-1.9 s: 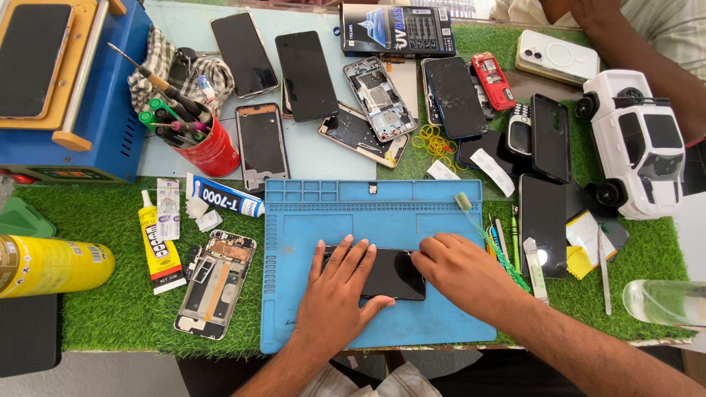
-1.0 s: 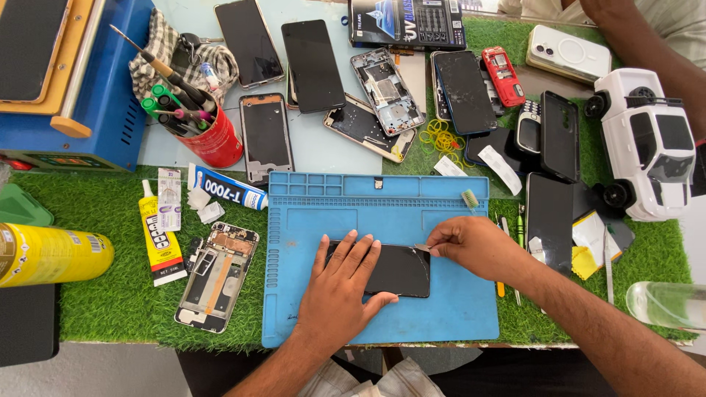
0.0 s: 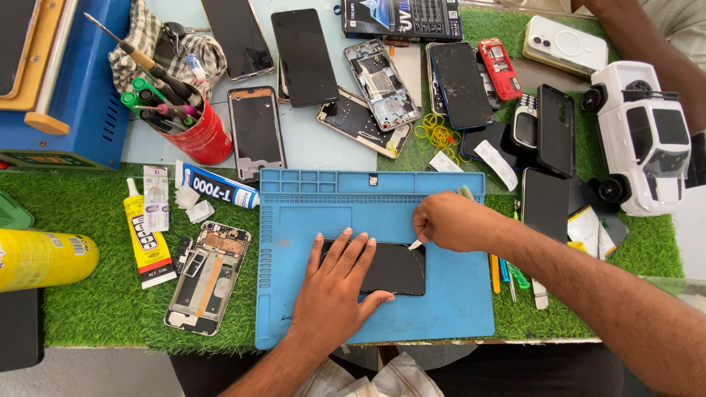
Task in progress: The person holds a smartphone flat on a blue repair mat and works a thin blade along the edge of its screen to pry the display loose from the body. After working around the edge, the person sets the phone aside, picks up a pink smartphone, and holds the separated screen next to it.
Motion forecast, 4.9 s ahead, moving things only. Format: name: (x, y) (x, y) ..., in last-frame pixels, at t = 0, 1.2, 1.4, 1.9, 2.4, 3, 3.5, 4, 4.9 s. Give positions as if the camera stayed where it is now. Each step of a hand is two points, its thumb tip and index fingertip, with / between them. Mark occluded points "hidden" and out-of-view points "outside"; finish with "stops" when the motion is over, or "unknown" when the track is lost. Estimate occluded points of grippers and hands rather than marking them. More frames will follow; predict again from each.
right hand: (434, 235)/(429, 241) (424, 235)/(421, 238) (426, 237)/(424, 243) (427, 263)/(424, 257) (432, 255)/(431, 255) (430, 239)/(426, 243) (446, 261)/(428, 251) (436, 252)/(432, 252) (436, 249)/(431, 250)

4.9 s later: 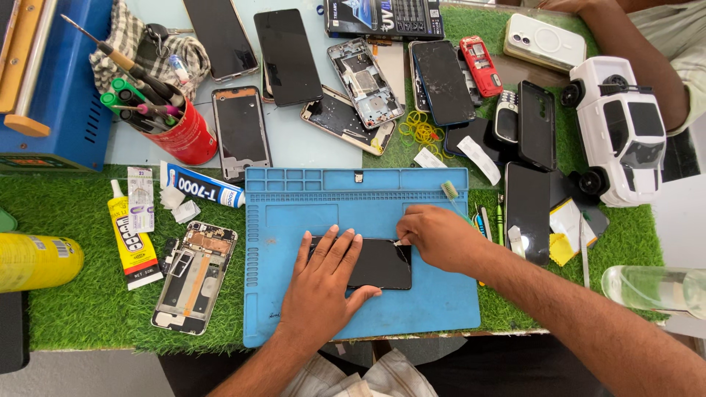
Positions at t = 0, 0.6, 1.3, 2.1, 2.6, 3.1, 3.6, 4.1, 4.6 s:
thin metal blade: (398, 243) (402, 250) (397, 243) (404, 243) (401, 240) (404, 246) (416, 250) (409, 249) (406, 243)
right hand: (412, 241)/(407, 241) (411, 265)/(408, 252) (407, 245)/(402, 242) (415, 246)/(412, 243) (409, 240)/(405, 237) (412, 253)/(407, 245) (425, 261)/(418, 247) (421, 251)/(412, 246) (416, 240)/(410, 239)

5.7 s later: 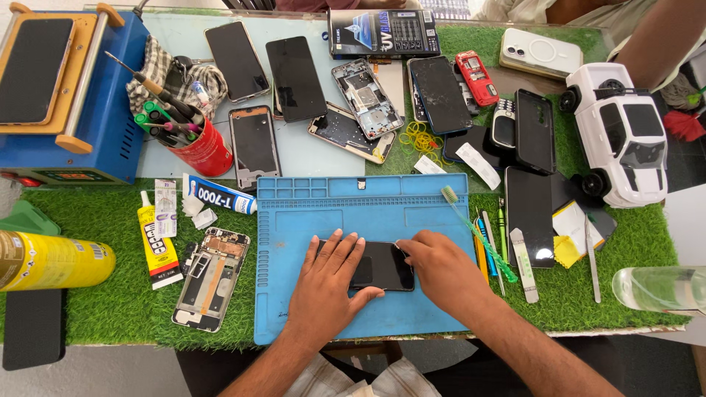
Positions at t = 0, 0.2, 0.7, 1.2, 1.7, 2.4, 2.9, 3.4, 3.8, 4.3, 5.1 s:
right hand: (411, 262)/(402, 245) (418, 256)/(415, 243) (412, 245)/(409, 242) (409, 244)/(415, 244) (404, 237)/(410, 233) (415, 272)/(410, 264) (418, 246)/(415, 239) (409, 246)/(409, 242) (416, 256)/(413, 249) (421, 251)/(420, 250) (417, 245)/(424, 246)

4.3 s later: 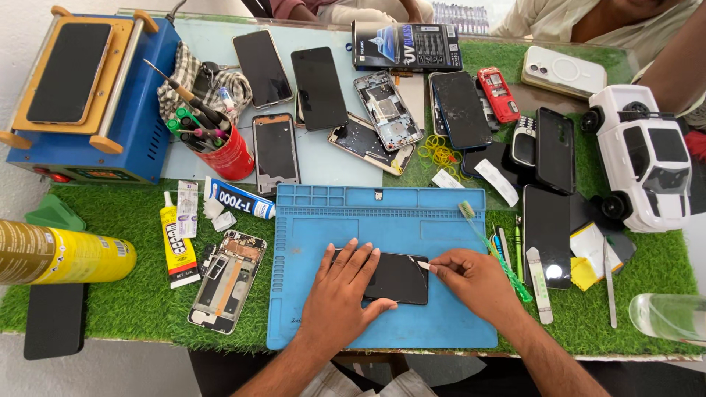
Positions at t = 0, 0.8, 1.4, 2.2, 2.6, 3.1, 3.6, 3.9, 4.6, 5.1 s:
right hand: (436, 270)/(434, 269) (431, 263)/(438, 265) (430, 260)/(437, 261) (429, 257)/(438, 251) (427, 259)/(433, 257) (428, 260)/(433, 261) (430, 269)/(437, 266) (434, 261)/(441, 263) (423, 251)/(434, 250) (429, 280)/(430, 275)

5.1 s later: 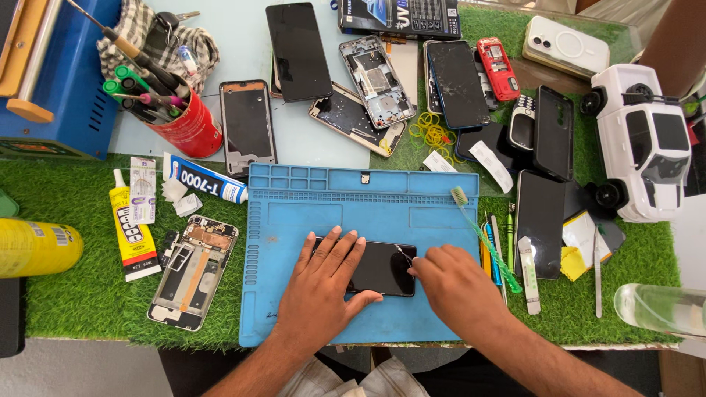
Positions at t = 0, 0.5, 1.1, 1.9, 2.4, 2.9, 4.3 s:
thin metal blade: (406, 256) (411, 252) (409, 247) (409, 251) (407, 247) (432, 270) (410, 252)
right hand: (418, 276)/(419, 270) (422, 251)/(429, 252) (422, 244)/(422, 243) (422, 250)/(428, 247) (418, 244)/(421, 243) (447, 285)/(451, 278) (424, 252)/(422, 247)

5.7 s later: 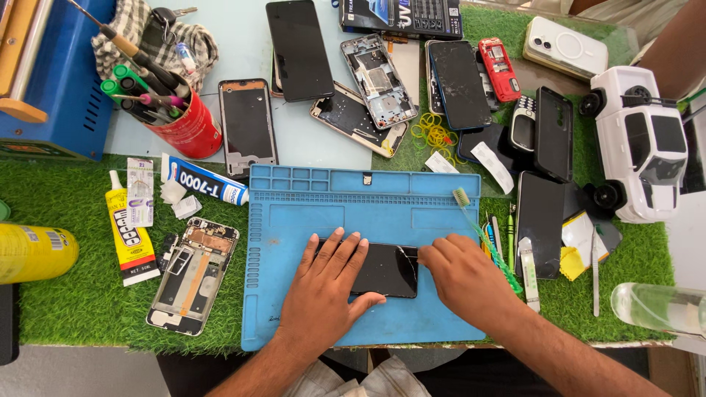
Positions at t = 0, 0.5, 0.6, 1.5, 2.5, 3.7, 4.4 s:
thin metal blade: (413, 256) (411, 253) (411, 253) (410, 253) (411, 254) (412, 256) (420, 270)
left hand: (384, 302)/(361, 245) (382, 300)/(360, 243) (382, 300)/(360, 243) (382, 299)/(361, 241) (385, 300)/(362, 243) (384, 301)/(362, 243) (390, 316)/(368, 249)
right hand: (432, 267)/(425, 257) (424, 249)/(421, 249) (427, 249)/(422, 250) (423, 248)/(420, 247) (422, 254)/(417, 251) (424, 254)/(420, 252) (434, 282)/(431, 272)

